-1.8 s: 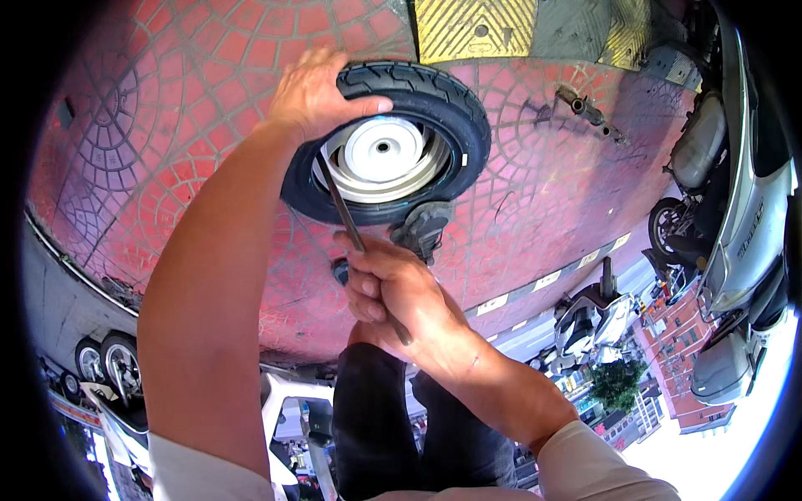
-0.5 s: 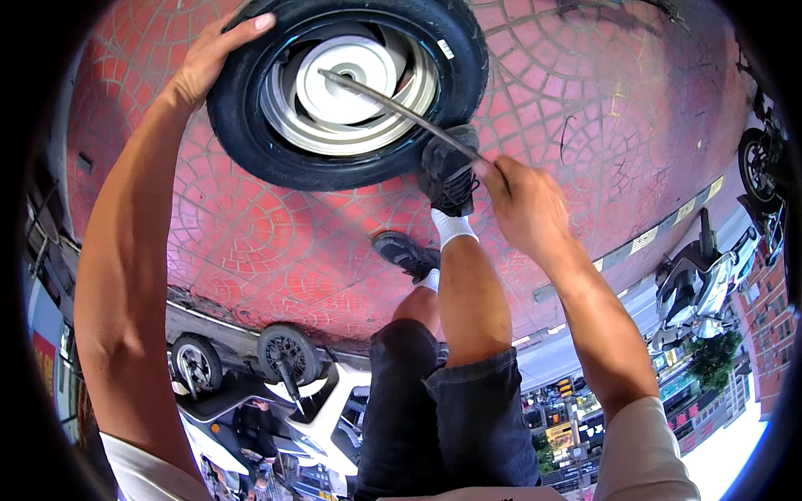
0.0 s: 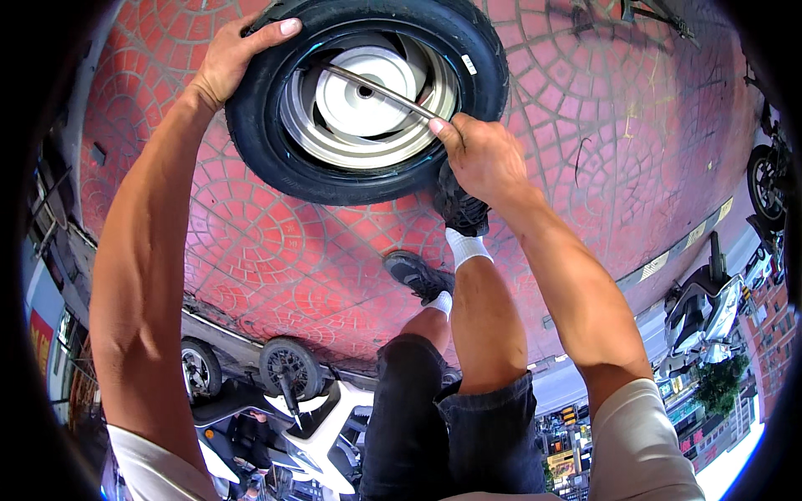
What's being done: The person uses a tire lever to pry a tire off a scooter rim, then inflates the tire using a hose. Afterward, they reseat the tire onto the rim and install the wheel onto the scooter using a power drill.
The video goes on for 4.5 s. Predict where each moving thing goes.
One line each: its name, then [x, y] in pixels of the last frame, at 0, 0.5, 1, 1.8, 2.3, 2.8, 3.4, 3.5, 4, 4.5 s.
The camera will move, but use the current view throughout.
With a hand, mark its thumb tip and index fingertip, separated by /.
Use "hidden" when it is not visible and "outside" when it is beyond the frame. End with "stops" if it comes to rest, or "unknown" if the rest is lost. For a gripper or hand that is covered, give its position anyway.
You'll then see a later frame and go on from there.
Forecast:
scooter wheel with black tire and silver rim: [366, 93] [363, 94] [360, 86] [356, 62] [356, 74] [352, 72] [356, 63] [357, 62] [359, 82] [360, 111]
long steel tire lever: [397, 99] [371, 142] [343, 171] [328, 118] [283, 152] [178, 76] [344, 116] [373, 119] [410, 142] [404, 149]
left hand: [289, 22]/[293, 23] [299, 21]/[284, 8] outside/[295, 5] outside/[308, 25] outside/[312, 9] outside outside/[321, 8] outside/[320, 5] [339, 12]/outside [286, 31]/[291, 30]
right hand: [436, 123]/[458, 143] [394, 176]/[408, 195] [349, 181]/[340, 197] [347, 132]/[323, 147] [287, 170]/[272, 181] [162, 87]/[148, 92] [392, 144]/[378, 193] [425, 148]/[450, 190] [453, 198]/[460, 243] [454, 194]/[467, 218]

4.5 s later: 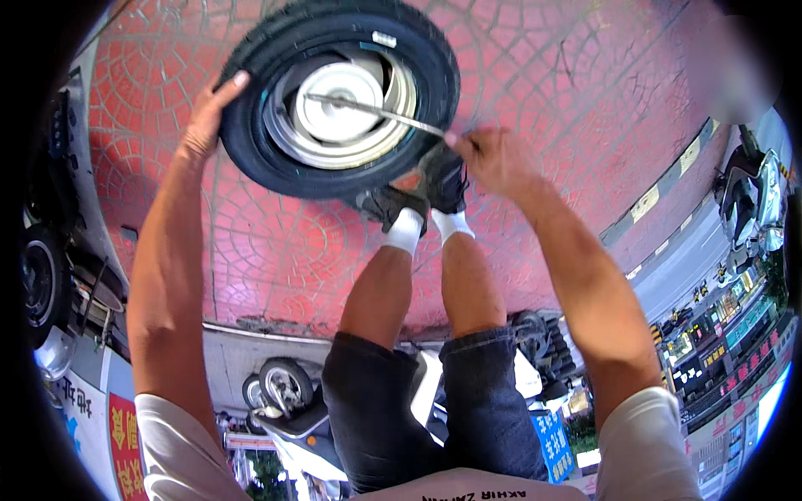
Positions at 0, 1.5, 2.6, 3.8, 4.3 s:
scooter wheel with black tire and silver rim: [340, 100] [332, 96] [328, 85] [338, 96] [338, 94]
long steel tire lever: [391, 116] [323, 171] [368, 130] [367, 88] [364, 89]
left hand: [243, 68]/[249, 64] [254, 39]/[248, 55] [258, 31]/[259, 51] outside/[306, 11] outside/[294, 15]
right hand: [450, 138]/[475, 156] [347, 182]/[343, 208] [423, 147]/[453, 166] [414, 107]/[444, 132] [412, 107]/[443, 130]

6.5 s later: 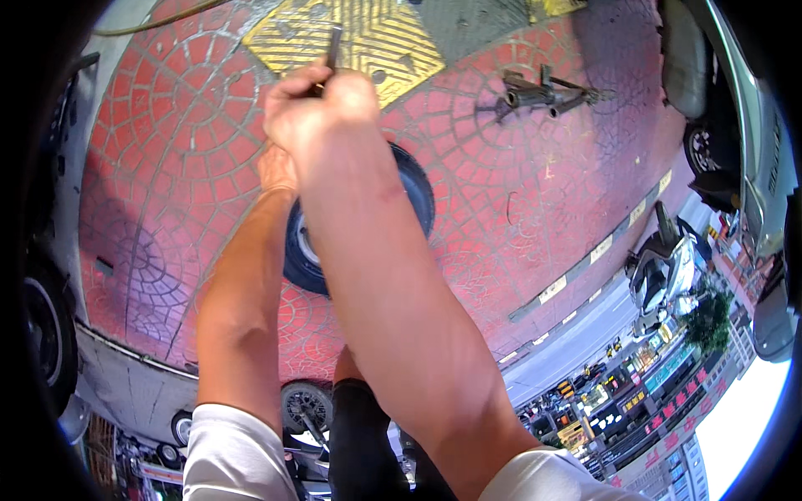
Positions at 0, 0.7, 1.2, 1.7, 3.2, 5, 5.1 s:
long steel tire lever: [326, 78] [441, 296] [381, 299] [336, 289] [478, 257] [390, 253] [389, 246]
left hand: [311, 131]/[305, 128] [302, 129]/[289, 133] [269, 238]/[262, 235] [271, 246]/[276, 238] [283, 240]/[273, 245] [298, 251]/[284, 255] [299, 251]/[284, 255]
right hand: [331, 54]/[323, 55] [470, 354]/[463, 333] [430, 337]/[429, 320] [291, 263]/[324, 273] [530, 275]/[513, 271] [435, 226]/[424, 221] [426, 210]/[420, 208]

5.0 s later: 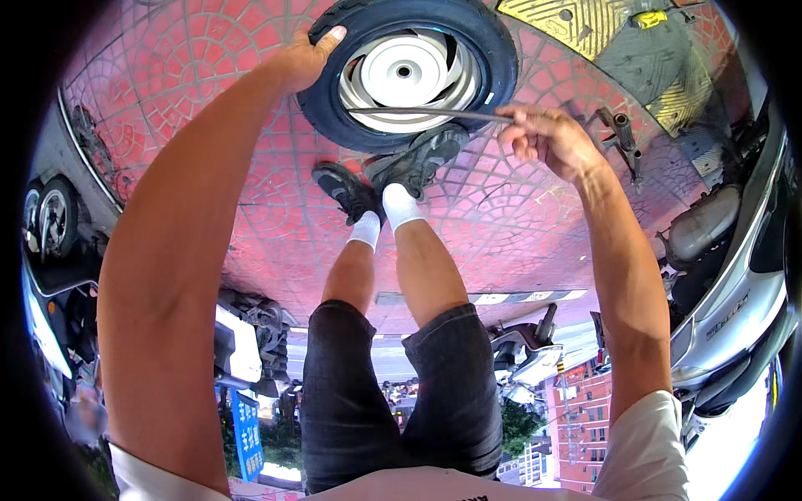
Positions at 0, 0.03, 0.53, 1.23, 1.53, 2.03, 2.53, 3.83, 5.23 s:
scooter wheel with black tire and silver rim: [405, 71] [406, 70] [404, 70] [410, 68] [414, 66] [417, 66] [415, 66] [415, 68] [424, 67]
long steel tire lever: [435, 111] [436, 107] [427, 97] [361, 169] [335, 175] [279, 174] [291, 150] [391, 116] [280, 111]
left hand: [344, 29]/[301, 34] [345, 29]/[302, 34] [342, 29]/[311, 40] [332, 40]/[297, 42] [326, 44]/[291, 53] [325, 42]/[282, 50] [324, 42]/[288, 46] [331, 57]/[330, 1] [330, 54]/[303, 18]
right hand: [515, 127]/[496, 118] [518, 110]/[500, 106] [511, 91]/[496, 89] [379, 244]/[378, 239] [332, 265]/[331, 253] [211, 262]/[223, 253] [237, 182]/[246, 161] [426, 147]/[422, 169] [231, 131]/[218, 139]

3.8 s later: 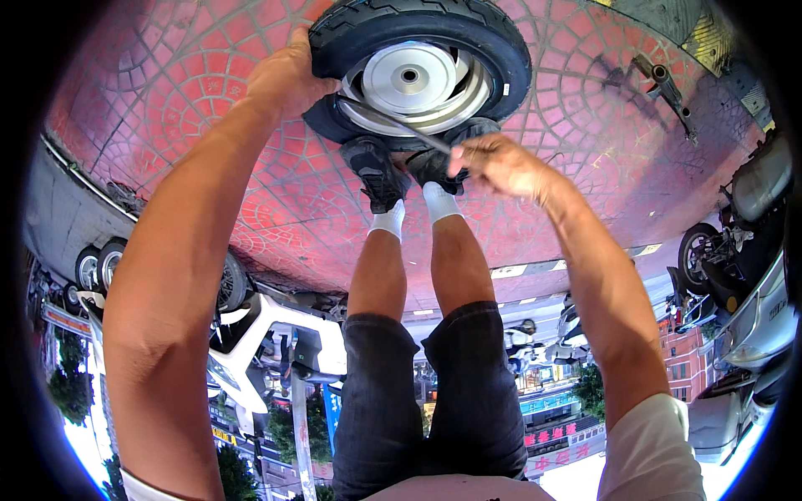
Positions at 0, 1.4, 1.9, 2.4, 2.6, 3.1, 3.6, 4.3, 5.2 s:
long steel tire lever: [407, 128] [294, 158] [419, 140] [396, 108] [401, 153] [226, 89] [277, 98] [416, 98] [323, 89]
left hand: [328, 83]/[303, 28] [326, 81]/[286, 53] [327, 76]/[304, 40] [325, 80]/[301, 50] [322, 80]/[298, 50] [303, 83]/[293, 57] [236, 351]/[244, 352] [290, 110]/[261, 80] [320, 47]/[306, 18]
right hand: [452, 152]/[454, 174] [254, 193]/[245, 203] [449, 193]/[449, 213] [433, 145]/[442, 179] [415, 170]/[409, 197] [234, 61]/[230, 68] [284, 67]/[282, 78] [458, 139]/[456, 158] [305, 96]/[290, 112]

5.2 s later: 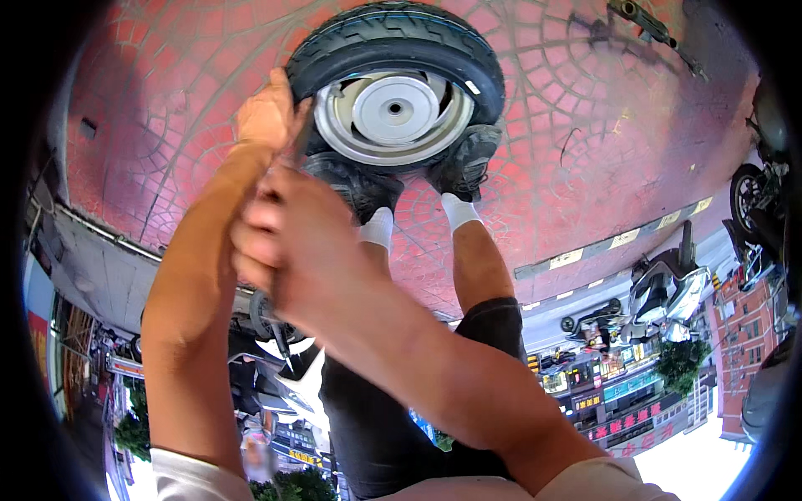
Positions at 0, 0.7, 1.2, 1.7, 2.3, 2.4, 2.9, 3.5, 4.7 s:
long steel tire lever: [291, 157] [232, 112] [308, 172] [388, 171] [384, 131] [373, 144] [263, 161] [253, 33] [387, 140]
left hand: [303, 100]/[281, 79] [157, 392]/[171, 372] [148, 119]/[193, 108] [365, 114]/[377, 119] [349, 87]/[366, 89] [348, 92]/[364, 96] [270, 194]/[245, 125] outside/[246, 7] [366, 90]/[381, 98]
right hand: [280, 166]/[269, 185] [242, 89]/[245, 79] [313, 148]/[287, 180] [408, 210]/[401, 246] [403, 173]/[411, 203] [390, 184]/[399, 220] [287, 116]/[274, 131] [269, 24]/[250, 14] [405, 184]/[398, 220]

